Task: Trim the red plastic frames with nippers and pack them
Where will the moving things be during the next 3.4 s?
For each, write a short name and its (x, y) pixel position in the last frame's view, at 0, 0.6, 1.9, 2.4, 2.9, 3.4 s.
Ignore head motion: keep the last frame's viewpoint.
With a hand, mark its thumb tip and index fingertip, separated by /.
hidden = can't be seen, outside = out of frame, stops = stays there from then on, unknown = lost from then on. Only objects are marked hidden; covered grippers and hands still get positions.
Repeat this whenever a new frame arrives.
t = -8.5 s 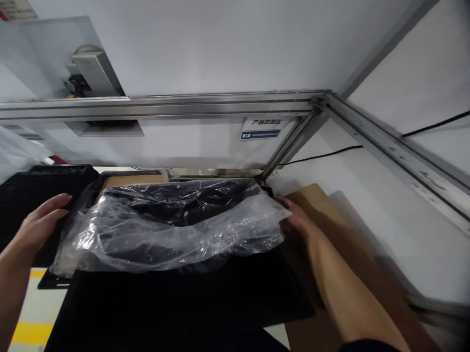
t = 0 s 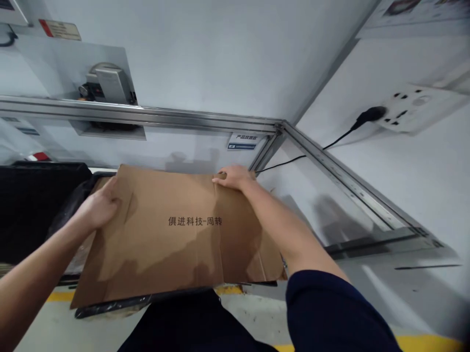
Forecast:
printed brown cardboard sheet: (180, 235) (180, 233) (184, 244) stops
small silver hand tool: hidden (120, 186) (143, 214) hidden hidden hidden
right hand: (214, 180)/(220, 175) (209, 185)/(212, 180) (217, 245)/(213, 212) unknown

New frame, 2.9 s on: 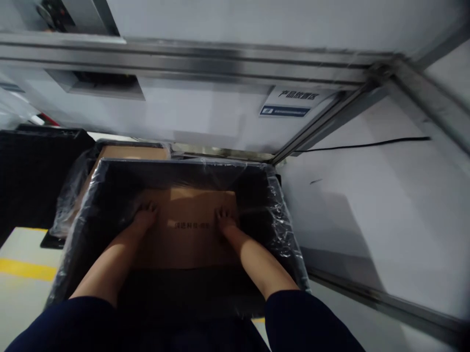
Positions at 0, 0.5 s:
right hand: (216, 236)/(217, 210) (199, 238)/(203, 206)

